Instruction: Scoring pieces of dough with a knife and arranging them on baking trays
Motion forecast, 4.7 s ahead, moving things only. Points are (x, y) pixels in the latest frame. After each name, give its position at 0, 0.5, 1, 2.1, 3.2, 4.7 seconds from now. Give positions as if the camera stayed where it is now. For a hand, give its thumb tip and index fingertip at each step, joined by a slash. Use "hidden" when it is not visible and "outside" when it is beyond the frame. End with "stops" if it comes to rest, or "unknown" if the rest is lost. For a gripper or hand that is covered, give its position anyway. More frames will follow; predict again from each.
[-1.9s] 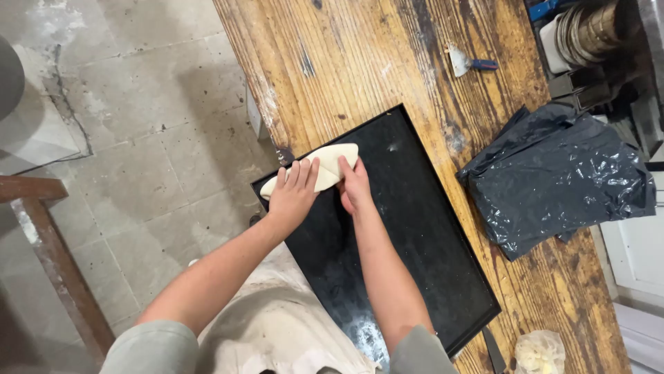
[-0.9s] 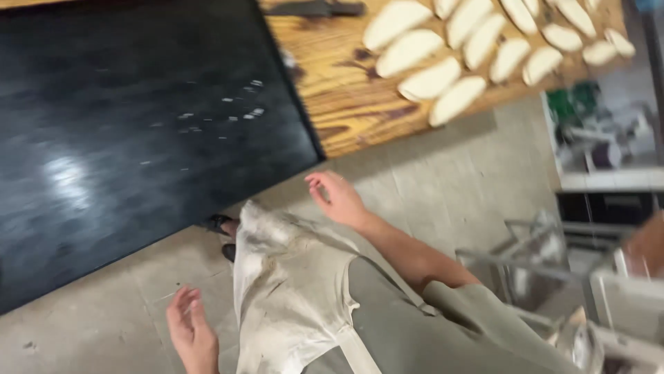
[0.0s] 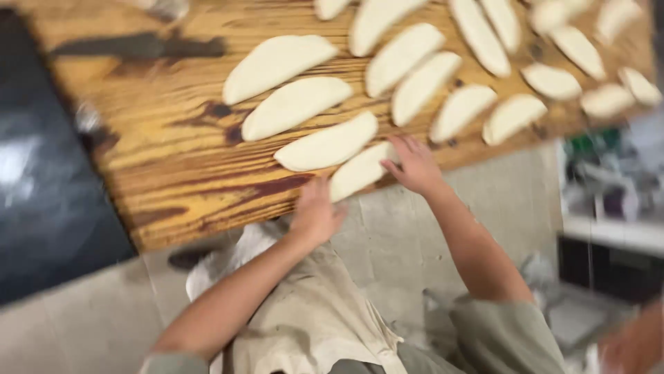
folded dough piece: (361, 171) (377, 172) (187, 181) (184, 182) (171, 194) (197, 166)
large black-handled kitchen knife: (140, 47) (140, 47) (140, 47) (229, 130) (215, 212) (176, 70)
left hand: (346, 206)/(327, 175) (360, 204)/(350, 190) (178, 237)/(176, 221) (195, 227)/(164, 220) (176, 255)/(145, 247) (196, 212)/(176, 201)
right hand: (382, 162)/(390, 137) (388, 184)/(394, 164) (207, 145)/(205, 146) (249, 134)/(224, 120) (241, 240)/(208, 215) (215, 142)/(192, 116)

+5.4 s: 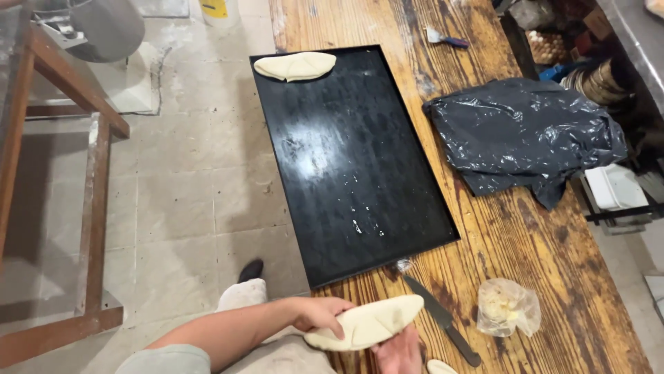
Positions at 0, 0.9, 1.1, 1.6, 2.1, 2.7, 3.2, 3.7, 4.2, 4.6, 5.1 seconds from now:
folded dough piece: (365, 323) (306, 87) (301, 84) (304, 85) (306, 79) stops
folded dough piece: (441, 368) (441, 368) (441, 368) (441, 368) (441, 368) (441, 368) outside outside (374, 331) (371, 329) (377, 328)
large black-handled kitchen knife: (442, 318) (442, 318) (442, 318) (442, 318) (442, 318) (442, 318) (442, 318) (442, 318) (442, 318) (434, 314) (394, 358)
left hand: (342, 340)/(358, 324) (301, 83)/(301, 86) (295, 81)/(293, 84) (277, 96)/(271, 77) (260, 93)/(262, 73) (292, 159)/(304, 135) outside outside (344, 334)/(353, 332) (350, 357)/(364, 338) (339, 330)/(350, 318)
right hand: (415, 326)/(393, 304) (333, 86)/(336, 89) (326, 81)/(329, 86) (322, 91)/(330, 98) (334, 160)/(339, 153) (442, 367)/(458, 335) outside outside (410, 363)/(402, 349) (446, 338)/(459, 314) outside/(411, 361)

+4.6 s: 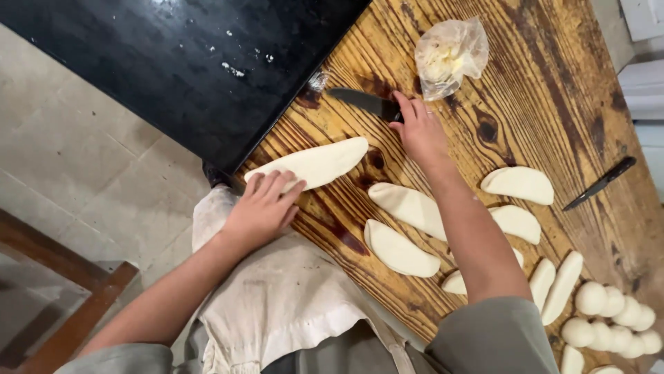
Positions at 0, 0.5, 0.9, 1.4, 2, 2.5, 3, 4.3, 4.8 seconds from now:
folded dough piece: (309, 165) (312, 164) (317, 162) (312, 158) (300, 153) (321, 160) (321, 181) outside hidden
large black-handled kitchen knife: (373, 105) (348, 173) (343, 171) (315, 208) (333, 202) (383, 106) (380, 116) stops
left hand: (298, 207)/(302, 182) (270, 192)/(273, 175) (283, 184)/(286, 169) (249, 178)/(257, 167) (239, 173)/(250, 157) (292, 186)/(287, 143) (291, 202)/(300, 180) outside (334, 182)/(349, 168)
right hand: (391, 124)/(396, 92) (384, 195)/(359, 173) (387, 192)/(353, 170) (318, 244)/(319, 206) (315, 231)/(331, 196) (365, 146)/(376, 130) (337, 173)/(368, 145) (378, 76)/(391, 68) (425, 222)/(445, 208)

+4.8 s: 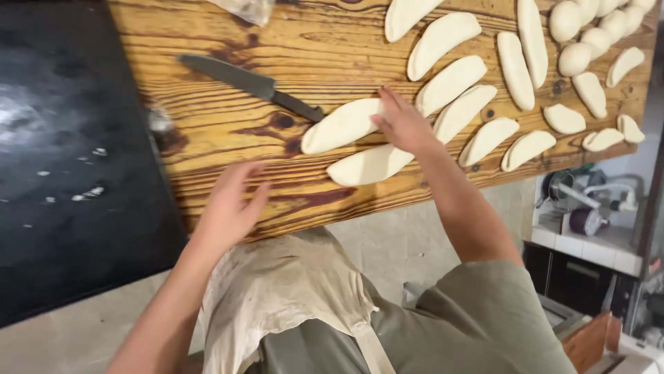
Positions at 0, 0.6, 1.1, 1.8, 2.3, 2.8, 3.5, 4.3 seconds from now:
folded dough piece: (343, 125) (369, 121) (337, 150) (242, 180) (246, 177) (246, 177) (246, 177) (256, 169)
large black-handled kitchen knife: (252, 85) (252, 85) (252, 85) (272, 78) (292, 173) (284, 178) (236, 234) (296, 78)
left hand: (267, 187)/(264, 163) (355, 142)/(350, 119) (297, 178)/(307, 155) (276, 224)/(265, 198) (230, 242)/(216, 222) (225, 250)/(210, 232) (131, 304)/(129, 285) (232, 214)/(214, 182)
right hand: (374, 120)/(378, 91) (390, 136)/(391, 114) (371, 152)/(355, 136) (290, 113)/(282, 86) (335, 198)/(309, 179) (341, 206)/(304, 189) (234, 287)/(231, 241) (318, 132)/(310, 108)

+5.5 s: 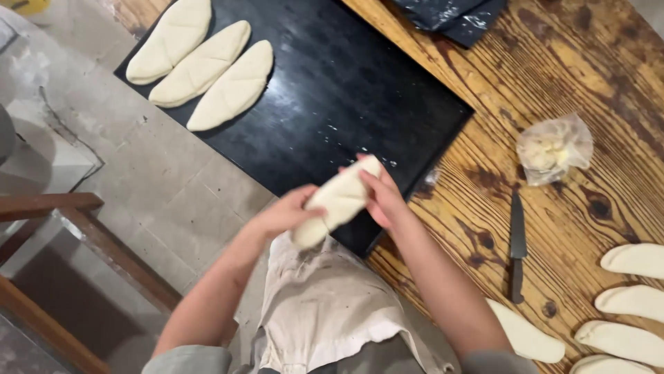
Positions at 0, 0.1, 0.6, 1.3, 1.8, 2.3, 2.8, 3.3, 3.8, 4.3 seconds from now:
folded dough piece: (336, 201) (306, 171) (267, 106) hidden hidden hidden hidden hidden hidden hidden
folded dough piece: (527, 335) (527, 335) (527, 335) (527, 335) (531, 349) (470, 291) (453, 286) stops
large black-handled kitchen knife: (517, 244) (517, 244) (517, 244) (517, 244) (517, 244) (521, 235) (534, 290) (500, 313) (505, 325) (446, 312)
left hand: (325, 210)/(326, 198) (293, 174)/(294, 166) (239, 139)/(244, 125) (483, 315)/(485, 294) (504, 349)/(507, 329) (453, 326)/(469, 300) (461, 340)/(488, 315) (431, 308)/(438, 292) (420, 294)/(428, 285) (398, 281)/(406, 277)
right hand: (360, 173)/(360, 154) (323, 137)/(327, 122) (344, 102)/(350, 92) (538, 349)/(557, 337) (544, 372)/(552, 360) (515, 276)/(546, 261) (532, 315)/(530, 305) (534, 354)/(512, 324) outside/(525, 355) (423, 335)/(445, 311)

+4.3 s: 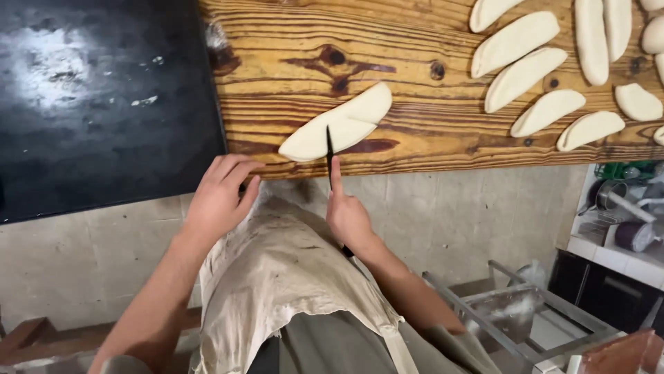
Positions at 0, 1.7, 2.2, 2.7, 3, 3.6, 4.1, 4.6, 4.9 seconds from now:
folded dough piece: (336, 124) (311, 119) (109, 139) (10, 123) stops
folded dough piece: (493, 10) (493, 10) (493, 10) (493, 10) (493, 10) (493, 10) outside outside (426, 47)
large black-handled kitchen knife: (331, 161) hidden (393, 96) (393, 96) (413, 68) (475, 117) (491, 110) (485, 107) (488, 119)
left hand: (258, 178)/(263, 167) (301, 159)/(296, 122) (81, 165)/(75, 146) outside (131, 167)/(135, 146) (494, 12)/outside (511, 6)/outside outside (429, 48)/(415, 37)
right hand: (332, 196)/(334, 160) (301, 107)/(285, 112) (113, 91)/(112, 73) (173, 96)/(166, 69) (393, 108)/(423, 93) (462, 154)/(472, 141) (481, 142)/(489, 133) (481, 139)/(490, 127) (467, 94)/(475, 75)

